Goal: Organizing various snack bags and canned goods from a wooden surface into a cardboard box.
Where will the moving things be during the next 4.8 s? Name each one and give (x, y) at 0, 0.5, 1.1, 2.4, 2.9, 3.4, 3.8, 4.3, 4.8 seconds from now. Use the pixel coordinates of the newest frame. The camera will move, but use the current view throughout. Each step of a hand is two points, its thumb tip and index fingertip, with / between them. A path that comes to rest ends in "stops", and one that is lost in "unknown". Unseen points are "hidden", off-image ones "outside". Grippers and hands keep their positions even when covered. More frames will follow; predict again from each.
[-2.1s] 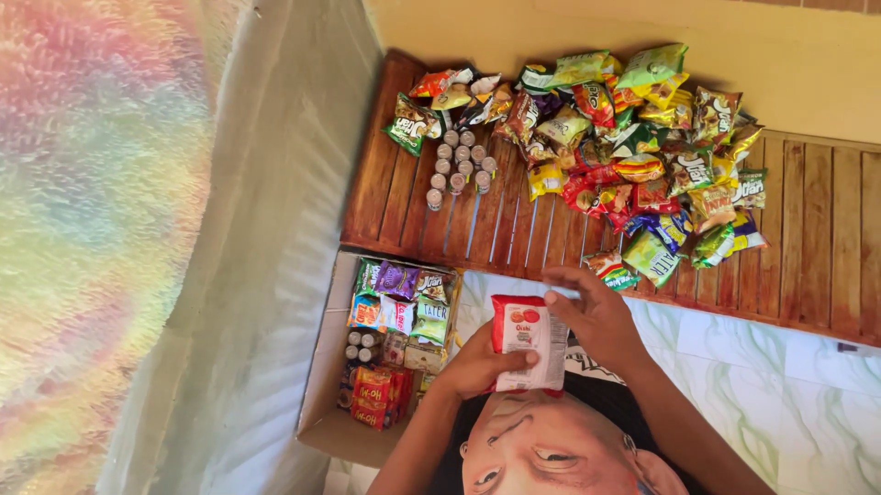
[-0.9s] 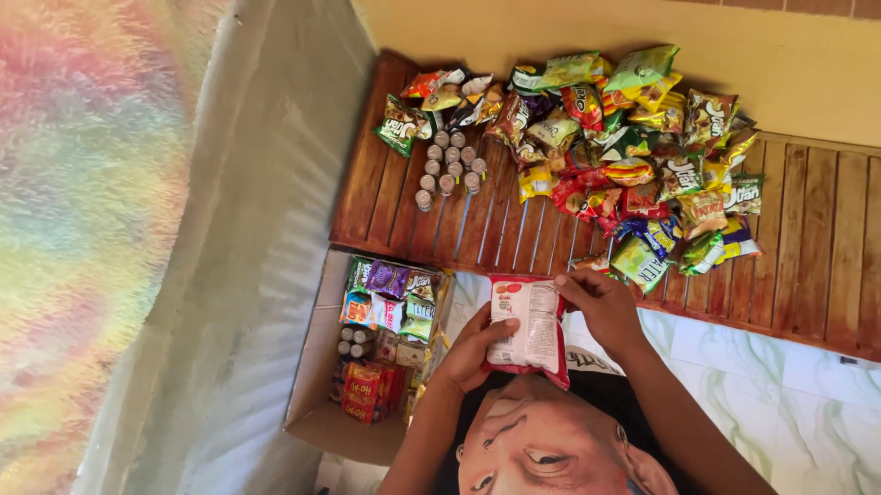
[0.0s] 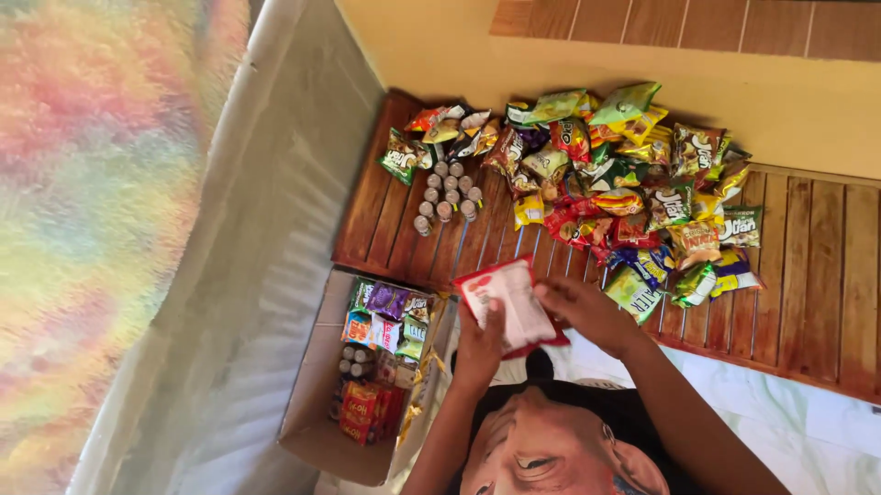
red Oishi prawn cracker bag: (508, 308) (492, 291) (496, 299) (526, 319) (543, 343) (546, 346) (537, 353) (534, 350) (534, 360)
left hand: (495, 302)/(485, 291) (474, 288)/(480, 274) (496, 296)/(479, 283) (474, 313)/(485, 324) (487, 324)/(518, 327) (467, 315)/(491, 307) (504, 324)/(504, 324) (483, 317)/(493, 321) (512, 328)/(509, 329)
right hand: (545, 280)/(531, 284) (536, 314)/(527, 309) (548, 326)/(556, 345) (570, 301)/(571, 306) (579, 287)/(573, 316) (599, 298)/(576, 314) (569, 315)/(574, 320) (566, 307)/(570, 325) (527, 342)/(528, 323)

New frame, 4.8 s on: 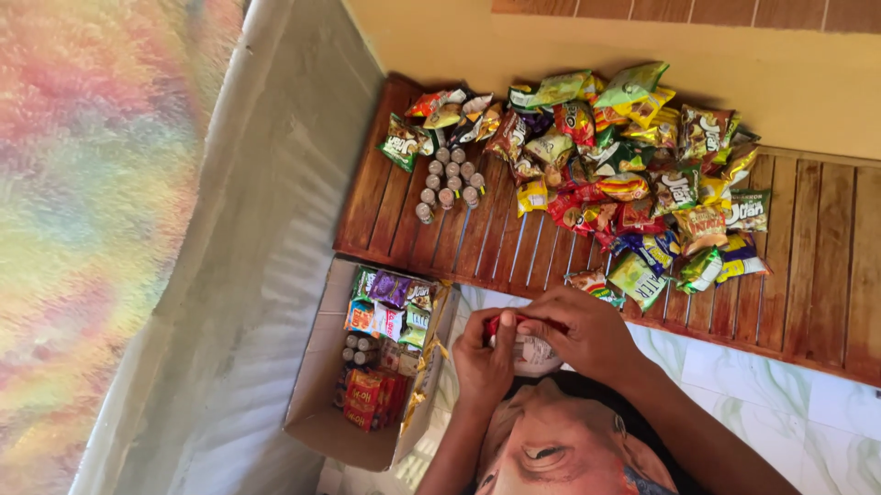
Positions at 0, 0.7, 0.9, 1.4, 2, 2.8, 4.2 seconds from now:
red Oishi prawn cracker bag: (531, 346) (512, 327) (490, 321) (524, 352) (541, 313) (510, 309) (390, 328)
left hand: (509, 316)/(506, 316) (469, 297)/(472, 307) (443, 290)/(452, 309) (478, 292)/(497, 299) (551, 342)/(532, 310) (500, 311)/(507, 300) (388, 378)/(390, 359)
right hand: (523, 328)/(524, 310) (554, 321)/(563, 314) (585, 301)/(576, 312) (557, 334)/(552, 344) (585, 283)/(571, 299) (537, 325)/(537, 317) (414, 348)/(411, 340)

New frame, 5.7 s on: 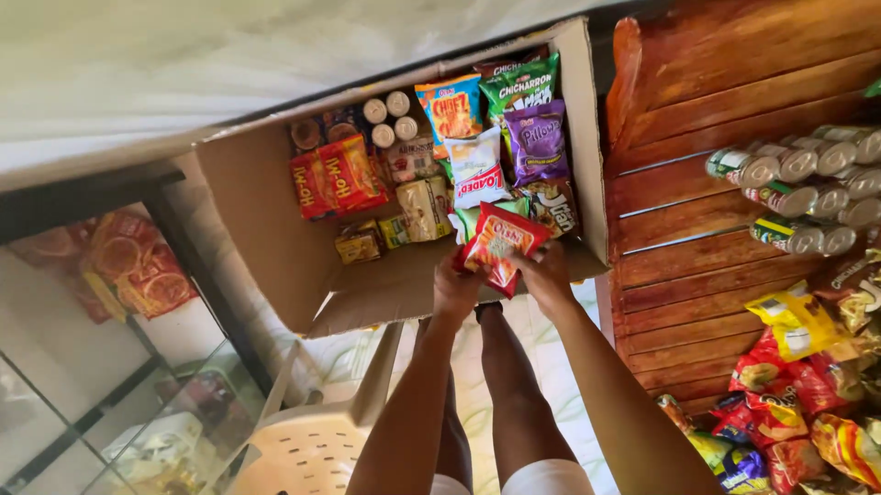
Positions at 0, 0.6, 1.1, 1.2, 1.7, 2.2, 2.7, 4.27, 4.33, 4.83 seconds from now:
green and yellow Young's Town sardine can: (786, 235) (786, 235) (786, 235) (786, 235) (786, 235) (786, 235) (786, 235) (741, 304) (727, 319) (644, 461)
left hand: (490, 267)/(464, 248) (482, 248)/(470, 226) (484, 243)/(459, 213) (484, 258)/(472, 230) (481, 257)/(468, 238) (437, 293)/(443, 304) (413, 310)/(396, 331) (711, 303)/(683, 317) (699, 314)/(675, 327) (583, 405)/(577, 412)
right hand: (512, 251)/(531, 240) (514, 255)/(515, 248) (528, 264)/(526, 238) (526, 269)/(525, 246) (526, 272)/(533, 258) (559, 344)/(559, 351) (547, 448)/(545, 442) (695, 305)/(723, 301) (683, 318)/(712, 313) (641, 478)/(660, 448)

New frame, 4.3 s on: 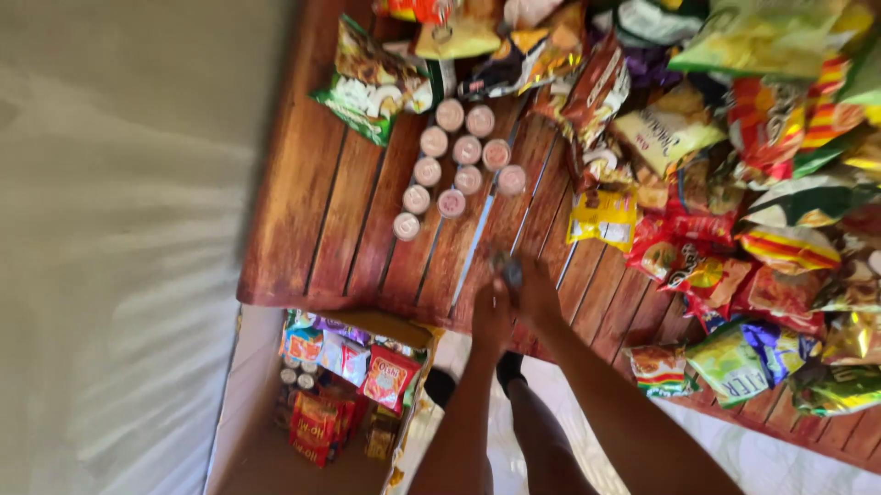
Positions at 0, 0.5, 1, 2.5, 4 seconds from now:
green and yellow Young's Town sardine can: (507, 272) outside outside outside hidden
left hand: (499, 280)/(509, 294) (502, 445)/(515, 442) unknown
right hand: (503, 285)/(515, 254) outside/(531, 463) outside outside outside

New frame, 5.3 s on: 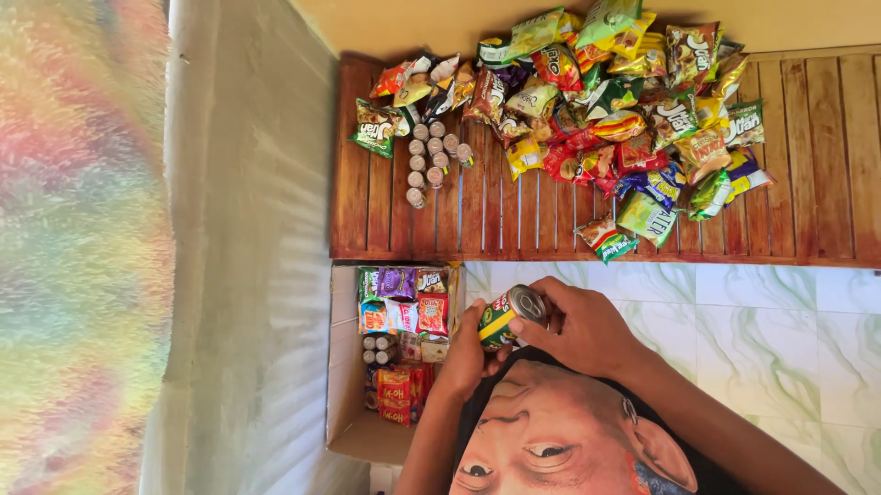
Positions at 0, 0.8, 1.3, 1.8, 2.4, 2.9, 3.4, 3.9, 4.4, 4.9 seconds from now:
green and yellow Young's Town sardine can: (509, 316) (523, 330) (520, 336) (516, 353) (521, 339) (524, 344) (527, 347) (524, 336) (515, 328) (511, 315)
left hand: (477, 300)/(506, 328) (516, 310)/(531, 308) (505, 307)/(530, 320) (494, 310)/(539, 331) (475, 300)/(535, 317) (494, 308)/(538, 330) (496, 310)/(535, 325) (499, 312)/(532, 308) (476, 292)/(536, 302) (482, 285)/(523, 301)
right hand: (517, 328)/(528, 298) (542, 288)/(549, 313) (535, 296)/(547, 317) (540, 307)/(514, 303) (539, 306)/(521, 300) (543, 313)/(529, 311) (529, 364)/(528, 316) (517, 366)/(520, 314) (518, 376)/(506, 289) (514, 364)/(503, 282)

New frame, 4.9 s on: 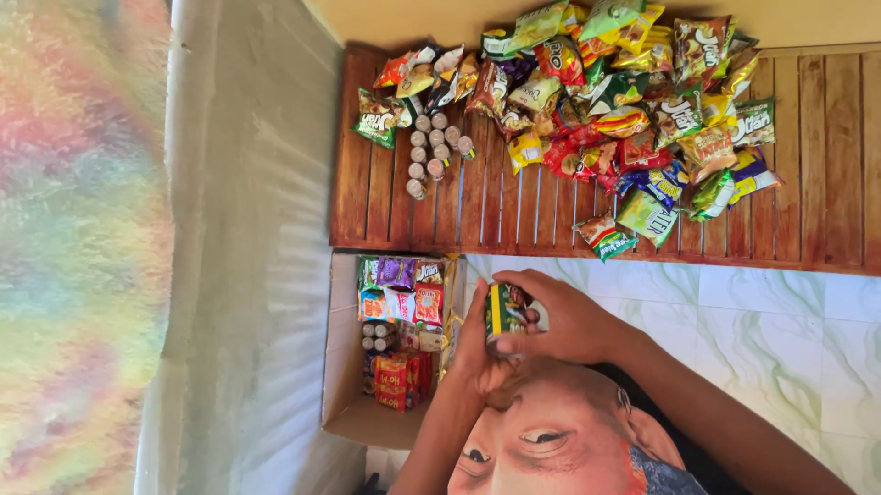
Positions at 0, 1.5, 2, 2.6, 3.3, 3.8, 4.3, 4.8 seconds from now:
green and yellow Young's Town sardine can: (507, 311) (469, 335) (412, 398) (381, 463) (387, 423) (399, 359) (411, 327) (410, 323)
left hand: (479, 281)/(519, 297) (457, 327)/(487, 310) (413, 365)/(430, 355) (385, 429)/(394, 417) (386, 415)/(393, 404) (396, 359)/(403, 353) (419, 325)/(420, 325) (412, 327)/(413, 321)
right hand: (507, 359)/(499, 278) (468, 374)/(438, 345) (396, 453)/(377, 457) outside (380, 450)/(347, 445) (395, 373)/(378, 367) (409, 340)/(392, 335) (406, 330)/(397, 326)

